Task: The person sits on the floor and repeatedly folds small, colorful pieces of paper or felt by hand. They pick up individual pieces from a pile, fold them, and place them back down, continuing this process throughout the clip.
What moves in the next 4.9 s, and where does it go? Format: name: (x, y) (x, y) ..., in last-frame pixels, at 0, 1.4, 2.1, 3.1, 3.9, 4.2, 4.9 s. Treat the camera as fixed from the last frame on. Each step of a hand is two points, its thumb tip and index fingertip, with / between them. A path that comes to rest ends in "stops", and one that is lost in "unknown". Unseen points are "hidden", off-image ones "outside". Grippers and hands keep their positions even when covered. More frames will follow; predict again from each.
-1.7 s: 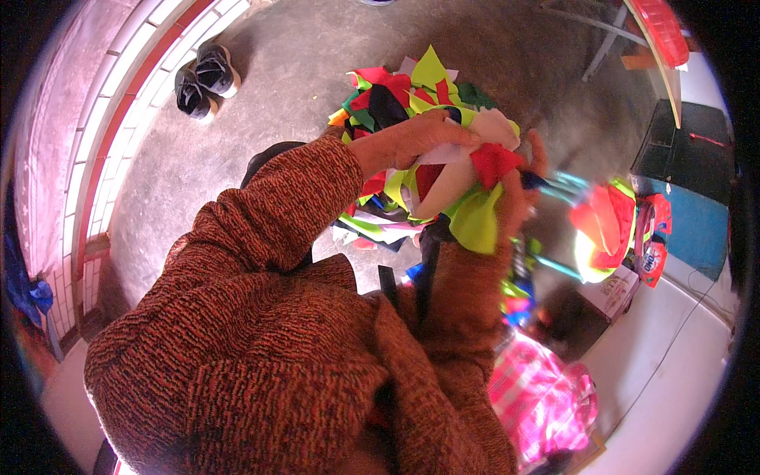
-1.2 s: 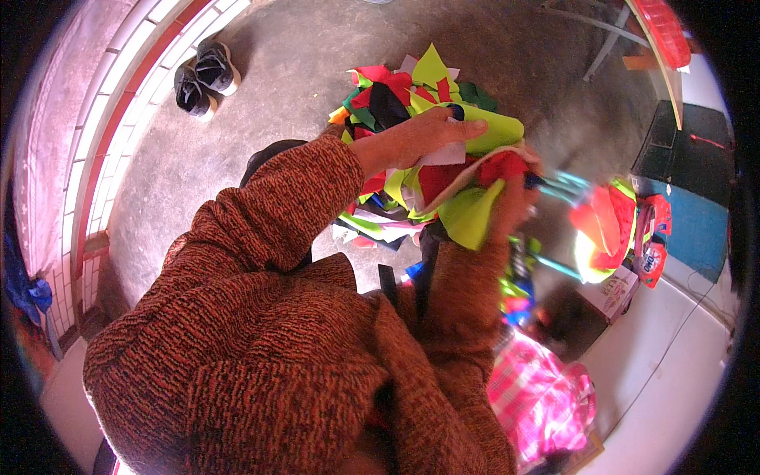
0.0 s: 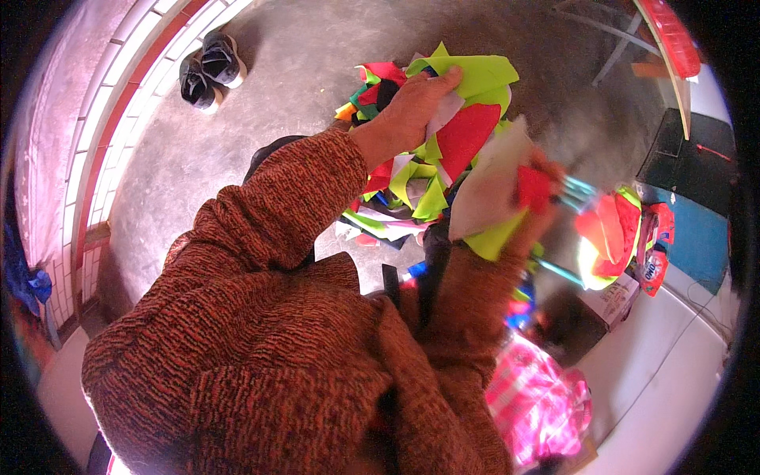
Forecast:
bunch of beige, red and lime fabric scraps: (499, 192) (496, 181) (470, 198) (493, 199) (544, 323) (521, 336) (512, 287)
lime green fabric scrap: (477, 78) (468, 103) (487, 124) (471, 137) (451, 136) (444, 139) (463, 139)
white fabric scrap: (444, 113) (443, 115) (454, 135) hidden hidden hidden hidden
left hand: (459, 83)/(465, 86) (456, 78)/(473, 91) (482, 111)/(481, 122) (472, 129)/(468, 117) (466, 100)/(475, 90) (466, 104)/(477, 94) (464, 121)/(467, 118)
right hand: (546, 189)/(531, 166) (541, 177)/(534, 156) (511, 155)/(513, 150) (527, 163)/(526, 161) (563, 310)/(564, 308) (534, 323)/(535, 323) (498, 317)/(502, 316)

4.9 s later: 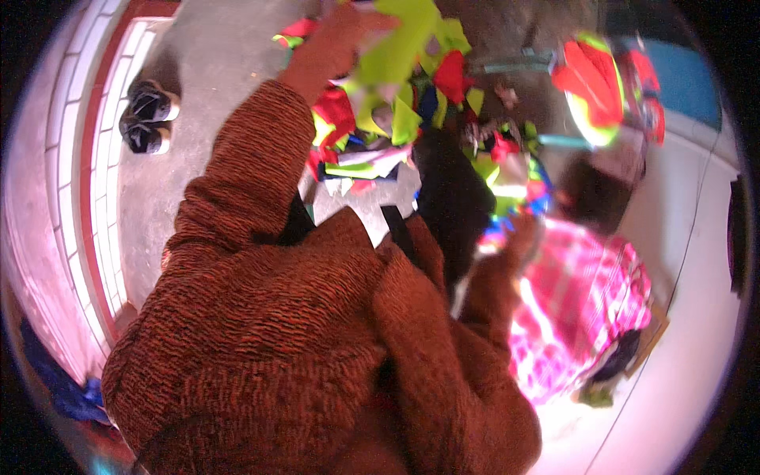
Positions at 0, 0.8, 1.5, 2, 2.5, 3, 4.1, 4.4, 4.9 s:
lime green fabric scrap: (397, 43) (440, 17) (442, 37) (441, 26) (454, 46) (444, 51) (449, 25) (451, 16) (499, 33)
white fabric scrap: hidden (411, 37) (411, 62) (415, 50) (402, 36) (414, 42) (420, 47) (424, 45) (434, 27)
navy blue fabric scrap: hidden (417, 1) (419, 6) (389, 9) outside (387, 1) (388, 13) (390, 11) (366, 12)
left hand: (387, 26)/(391, 23) (424, 41)/(427, 38) (434, 30)/(437, 22) (414, 44)/(419, 36) (402, 46)/(403, 24) (414, 37)/(418, 22) (408, 16)/(407, 12) (412, 22)/(409, 15) (365, 27)/(371, 3)
right hand: (518, 208)/(521, 206) (427, 29)/(446, 15) (446, 34)/(433, 23) (447, 36)/(425, 28) (450, 49)/(467, 32) (472, 37)/(453, 28) (454, 33)/(437, 26) (431, 33)/(420, 18) (449, 57)/(482, 35)

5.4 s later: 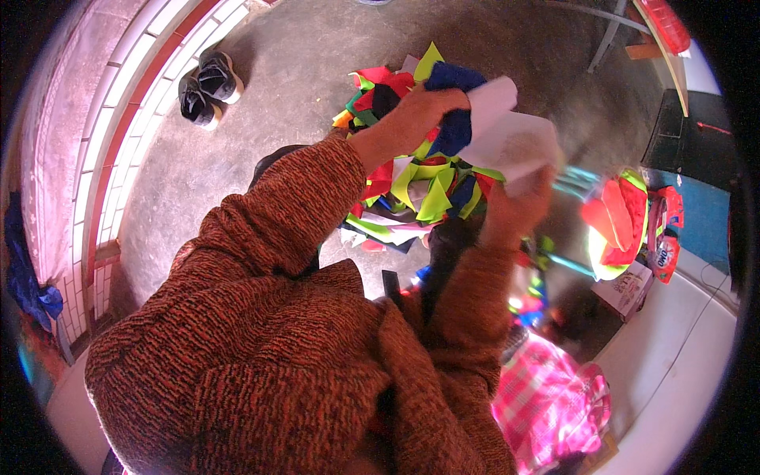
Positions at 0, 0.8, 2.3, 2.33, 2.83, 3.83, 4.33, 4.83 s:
navy blue fabric scrap: (452, 104) (472, 132) (560, 279) (557, 283) (525, 293) stops
bunch of lime green fabric scraps: hidden hidden hidden hidden hidden (435, 114) (434, 124) (449, 127)
red fabric scrap: hidden hidden hidden hidden hidden (447, 98) (454, 102) (444, 120)
left hand: (447, 120)/(465, 108) (462, 105)/(472, 99) (468, 95)/(470, 81) (465, 93)/(468, 79) (436, 68)/(441, 62) (448, 221)/(461, 200) (443, 215)/(453, 193) (458, 181)/(467, 167)
right hand: (516, 162)/(537, 149) (500, 163)/(514, 152) (536, 299)/(552, 294) (532, 304)/(548, 299) (543, 243)/(553, 231) (414, 152)/(434, 115) (433, 145)/(436, 137) (467, 152)/(475, 140)

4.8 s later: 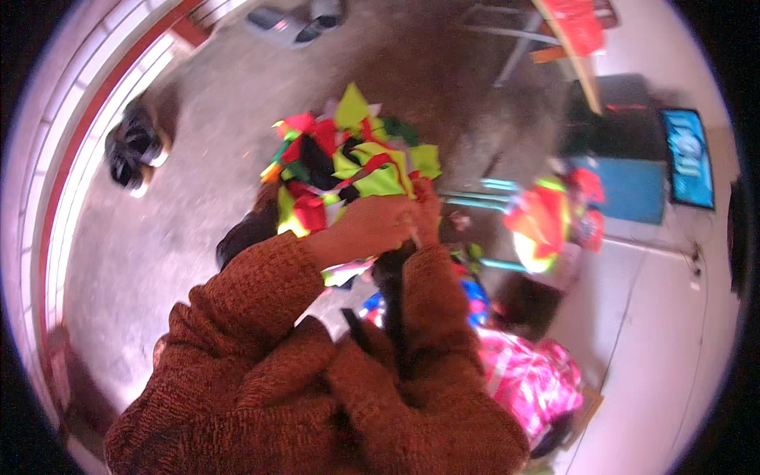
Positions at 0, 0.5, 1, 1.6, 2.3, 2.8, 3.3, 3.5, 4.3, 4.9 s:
bunch of lime green fabric scraps: (382, 171) (414, 197) (424, 184) (416, 181) (412, 177) (407, 179) (406, 187) (399, 182) stops
red fabric scrap: (378, 164) hidden hidden (423, 201) (424, 201) (468, 187) (428, 191) (421, 182) (429, 177) (437, 177)
left hand: (411, 232)/(415, 218) (412, 183)/(401, 147) (438, 206)/(433, 172) (430, 173)/(432, 164) (411, 150)/(420, 152) (408, 148)/(413, 146) (422, 183)/(426, 164) (415, 158)/(419, 149) (424, 167)/(425, 153) (422, 172)/(422, 149)
right hand: (403, 193)/(408, 180) (421, 206)/(435, 181) (413, 196)/(422, 179) (429, 203)/(443, 176) (439, 192)/(448, 177) (482, 195)/(475, 177) (452, 189)/(460, 175) (436, 196)/(447, 178) (410, 201)/(427, 184) (444, 192)/(445, 178)

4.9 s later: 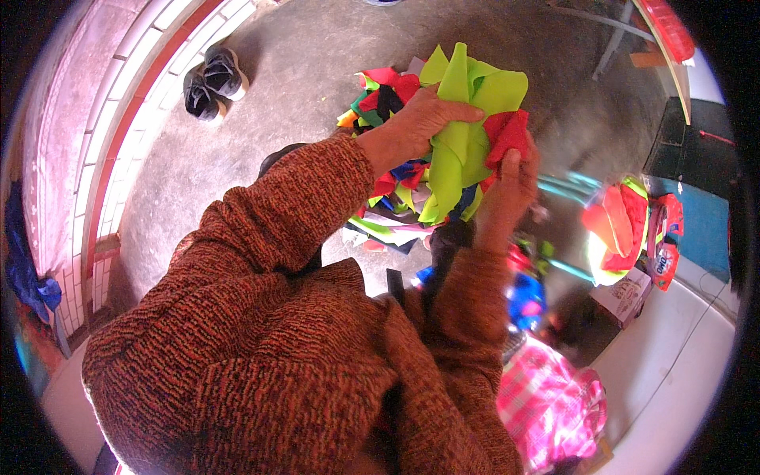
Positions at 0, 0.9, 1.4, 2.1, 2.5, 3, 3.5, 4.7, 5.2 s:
bunch of lime green fabric scraps: (465, 126) (474, 131) (477, 146) (473, 138) (467, 159) (467, 140) (470, 142) (469, 135) (461, 132)
red fabric scrap: (507, 135) (550, 173) (490, 196) (504, 202) (491, 191) hidden hidden hidden hidden
wide lime green fabric scrap: hidden hidden (518, 140) (512, 166) (507, 146) (530, 183) (511, 193) (520, 181) (527, 191)
left hand: (484, 116)/(488, 95) (484, 118)/(492, 105) (491, 144)/(499, 123) (487, 129)/(492, 116) (481, 166)/(493, 134) (478, 113)/(484, 114) (480, 109)/(487, 117) (476, 135)/(484, 101) (459, 130)/(473, 93)
right hand: (510, 148)/(513, 134) (550, 181)/(556, 168) (520, 155)/(517, 150) (538, 165)/(551, 160) (507, 160)/(515, 148) (550, 179)/(549, 172) (543, 172)/(545, 161) (553, 179)/(546, 161) (575, 198)/(566, 175)

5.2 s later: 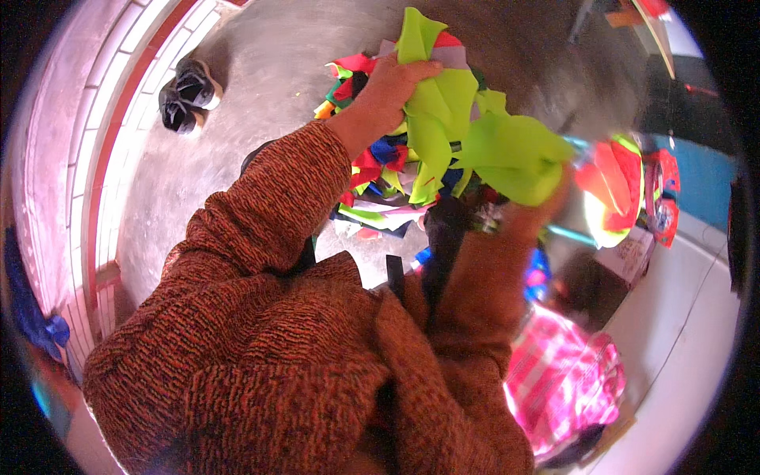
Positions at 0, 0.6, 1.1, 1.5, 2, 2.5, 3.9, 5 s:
bunch of lime green fabric scraps: (437, 104) (427, 105) (427, 114) (434, 112) (430, 111) (439, 98) (422, 97) (430, 125)
wide lime green fabric scrap: (515, 157) (548, 279) (525, 270) stops
small lime green fabric scrap: hidden hidden hidden hidden hidden (465, 103) (523, 186) (469, 179)
left hand: (434, 102)/(443, 63) (407, 98)/(431, 62) (412, 100)/(433, 67) (432, 87)/(441, 69) (437, 73)/(444, 64) (444, 69)/(451, 62) (439, 59)/(446, 65) (468, 108)/(471, 109)
right hand: (566, 158)/(553, 136) (558, 308)/(556, 298) (487, 308)/(500, 298) (448, 283)/(488, 272) (449, 274)/(482, 264) (500, 126)/(493, 118) (564, 149)/(566, 129) (466, 135)/(479, 120)

